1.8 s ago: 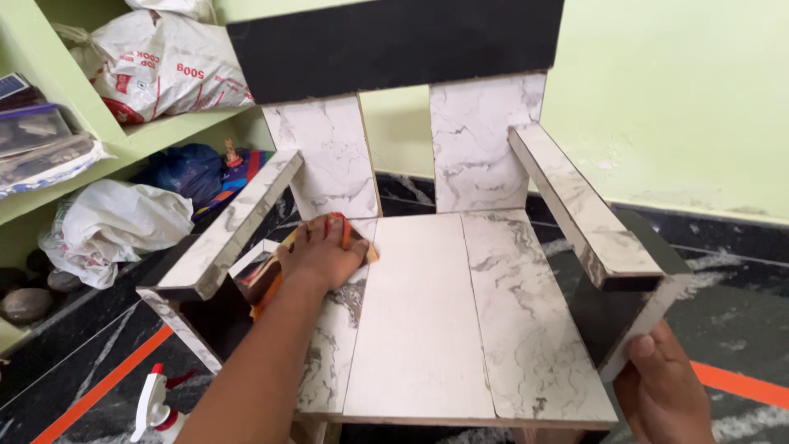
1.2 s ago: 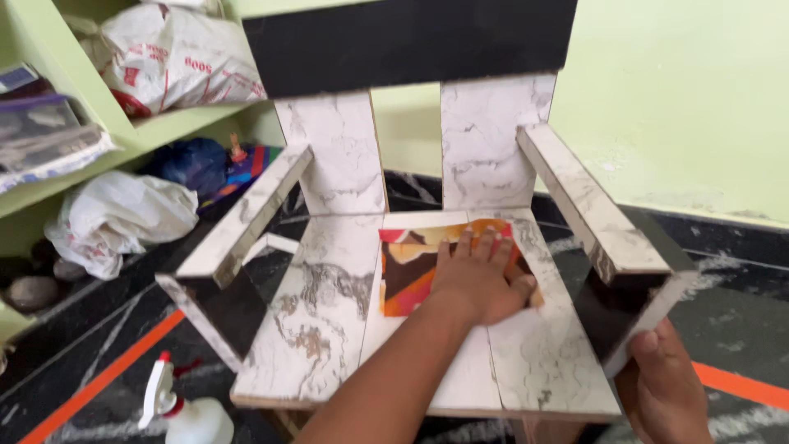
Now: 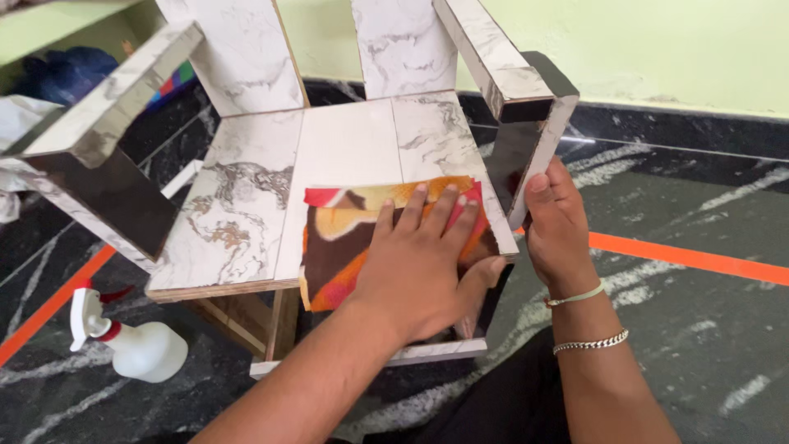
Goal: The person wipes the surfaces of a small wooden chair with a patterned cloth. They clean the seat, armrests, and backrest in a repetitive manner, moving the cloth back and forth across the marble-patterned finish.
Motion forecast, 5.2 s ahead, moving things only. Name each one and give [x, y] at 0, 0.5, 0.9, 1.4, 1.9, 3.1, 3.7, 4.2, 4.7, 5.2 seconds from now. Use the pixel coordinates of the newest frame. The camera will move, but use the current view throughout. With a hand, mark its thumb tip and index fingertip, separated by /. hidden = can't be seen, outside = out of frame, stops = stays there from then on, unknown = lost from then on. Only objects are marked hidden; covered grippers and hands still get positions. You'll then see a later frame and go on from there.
orange, red and brown patterned cloth: [394, 244] [387, 160] [425, 233] [333, 250] [420, 351] [340, 187] [253, 213] [265, 126] [294, 132] [352, 121]
left hand: [496, 267]/[465, 202] [470, 147]/[440, 117] [524, 270]/[496, 194] [443, 265]/[431, 211] [359, 296]/[416, 289] outside/[72, 162] outside/[86, 166] outside/[88, 163] outside/[88, 163] outside/[92, 168]
right hand: [539, 175]/[518, 150] [547, 160]/[527, 136] [548, 163]/[523, 147] [634, 229]/[605, 221] [461, 338]/[446, 305] [265, 224]/[263, 160] [190, 252]/[175, 199] [199, 165]/[198, 157] [222, 180]/[230, 142] [288, 150]/[297, 139]

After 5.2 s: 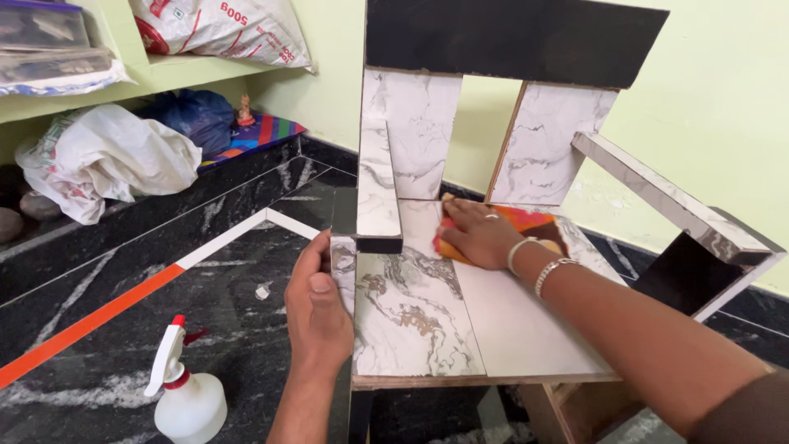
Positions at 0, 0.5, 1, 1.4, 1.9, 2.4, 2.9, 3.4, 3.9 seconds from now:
orange, red and brown patterned cloth: [505, 232] [432, 261] [473, 326] [542, 293] [556, 352] [533, 244] [522, 295] [528, 313] [486, 232]
right hand: [443, 243]/[442, 233] [372, 286]/[370, 273] [399, 348]/[387, 287] [460, 279]/[482, 242] [482, 424]/[465, 320] [471, 241]/[492, 211] [460, 297]/[461, 249] [472, 323]/[468, 268] [436, 245]/[438, 227]

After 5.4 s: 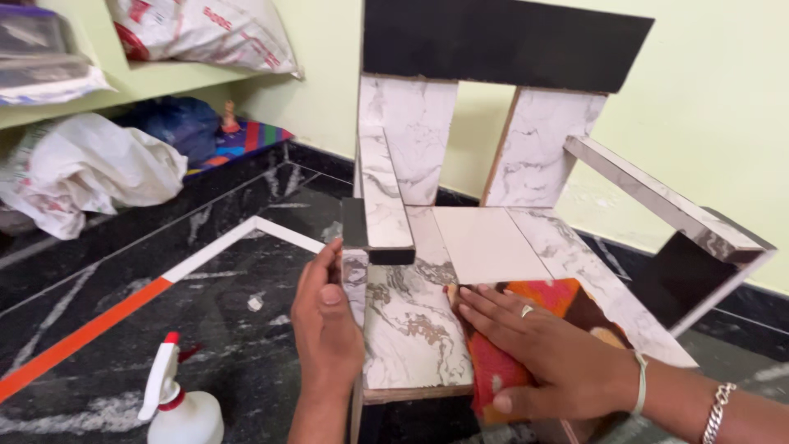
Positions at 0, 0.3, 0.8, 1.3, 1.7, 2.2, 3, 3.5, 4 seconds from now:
orange, red and brown patterned cloth: [542, 339] [474, 238] [499, 291] [579, 342] [556, 275] [550, 263] [622, 357] [624, 340] [672, 56]
left hand: [329, 285]/[339, 243] [335, 288]/[345, 245] [352, 293]/[342, 242] [375, 285]/[343, 246] [367, 284]/[339, 247] [365, 282]/[343, 247] [369, 281]/[344, 250] [376, 276]/[342, 241] [380, 283]/[341, 244]
right hand: [488, 389]/[463, 297] [420, 240]/[420, 208] [457, 305]/[439, 253] [516, 359]/[498, 293] [501, 279]/[501, 236] [497, 261]/[494, 223] [569, 417]/[564, 311] [674, 315]/[621, 309] [757, 28]/outside

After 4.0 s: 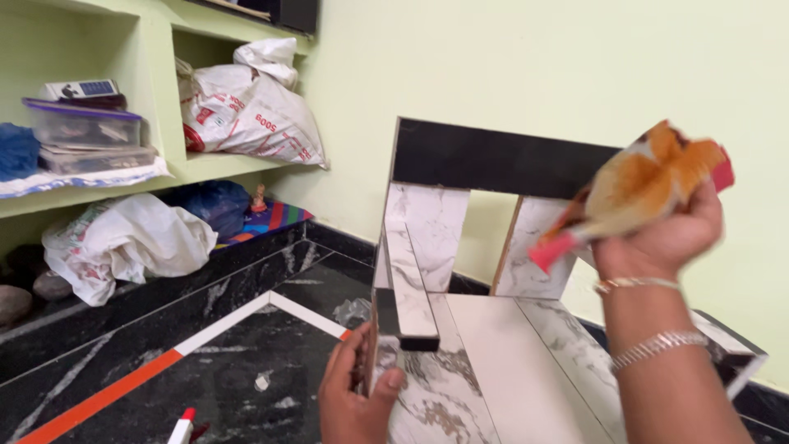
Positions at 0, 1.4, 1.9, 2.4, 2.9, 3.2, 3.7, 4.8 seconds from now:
orange, red and brown patterned cloth: [641, 187] [559, 190] [467, 180] [574, 196] [559, 192] [450, 158] [452, 212] [457, 233]
left hand: [403, 366]/[368, 326] [350, 348]/[372, 343] [339, 352]/[361, 348] [355, 355]/[368, 351] [365, 358]/[367, 344] [381, 362]/[371, 338] [412, 380]/[377, 326] [410, 387]/[374, 327]
right hand: [701, 175]/[679, 132] [525, 165]/[558, 130] [406, 191]/[419, 139] [563, 152]/[616, 146] [542, 145]/[600, 138] [383, 179]/[390, 126] [417, 236]/[403, 202] [435, 247]/[417, 219]

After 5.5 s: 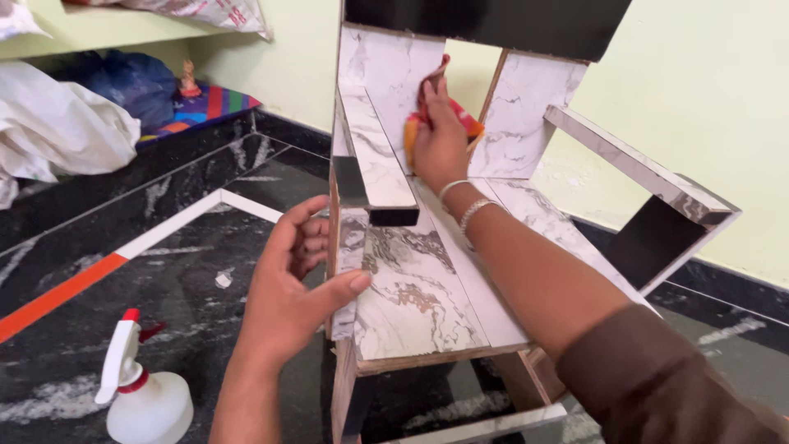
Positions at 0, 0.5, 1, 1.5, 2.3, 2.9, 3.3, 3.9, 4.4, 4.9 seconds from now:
orange, red and brown patterned cloth: [441, 121] [506, 38] [414, 68] [454, 63] [567, 90] [581, 228] [511, 53] [503, 98] [495, 108] [508, 100]
left hand: [362, 273]/[323, 198] [383, 46]/[373, 27] [394, 65]/[343, 46] [396, 76]/[351, 60] [400, 100]/[348, 58] [610, 146]/[581, 155] [546, 71]/[510, 64] [539, 111]/[523, 66] [529, 124]/[535, 83] [541, 117]/[564, 89]
right hand: [424, 121]/[428, 80] [529, 19]/outside [371, 95]/[354, 50] [406, 84]/[380, 44] [593, 88]/[603, 70] [626, 120]/[572, 120] [632, 28]/[641, 24] outside/[576, 24] outside/[579, 45] [668, 4]/[575, 46]

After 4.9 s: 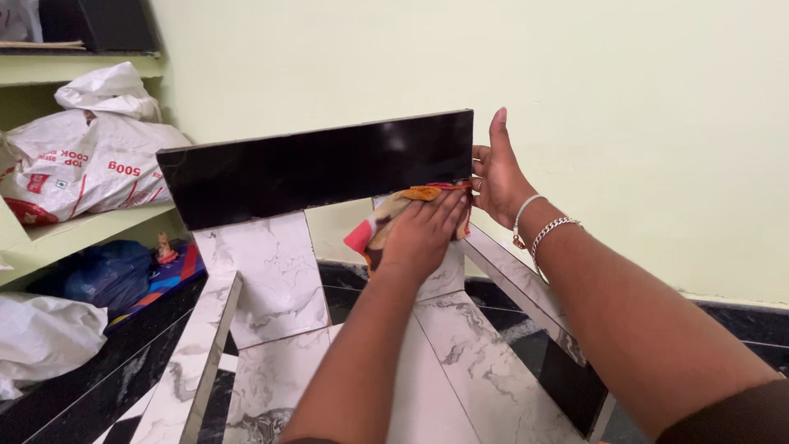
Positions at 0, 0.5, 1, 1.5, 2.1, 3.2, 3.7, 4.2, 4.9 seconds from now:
orange, red and brown patterned cloth: [407, 222] [399, 226] [402, 221] [392, 227] [386, 268] [399, 299] [403, 296] [378, 256] [376, 286]
left hand: [447, 229]/[460, 197] [439, 237]/[454, 210] [439, 233]/[446, 220] [423, 242]/[438, 207] [410, 296]/[418, 264] [437, 321]/[436, 309] [442, 319]/[440, 290] [406, 289]/[410, 243] [397, 330]/[400, 309]
right hand: [506, 112]/[458, 153] [504, 113]/[454, 154] [519, 118]/[493, 142] [500, 125]/[456, 158] [499, 120]/[461, 155] [496, 124]/[458, 157] [491, 123]/[459, 153] stops

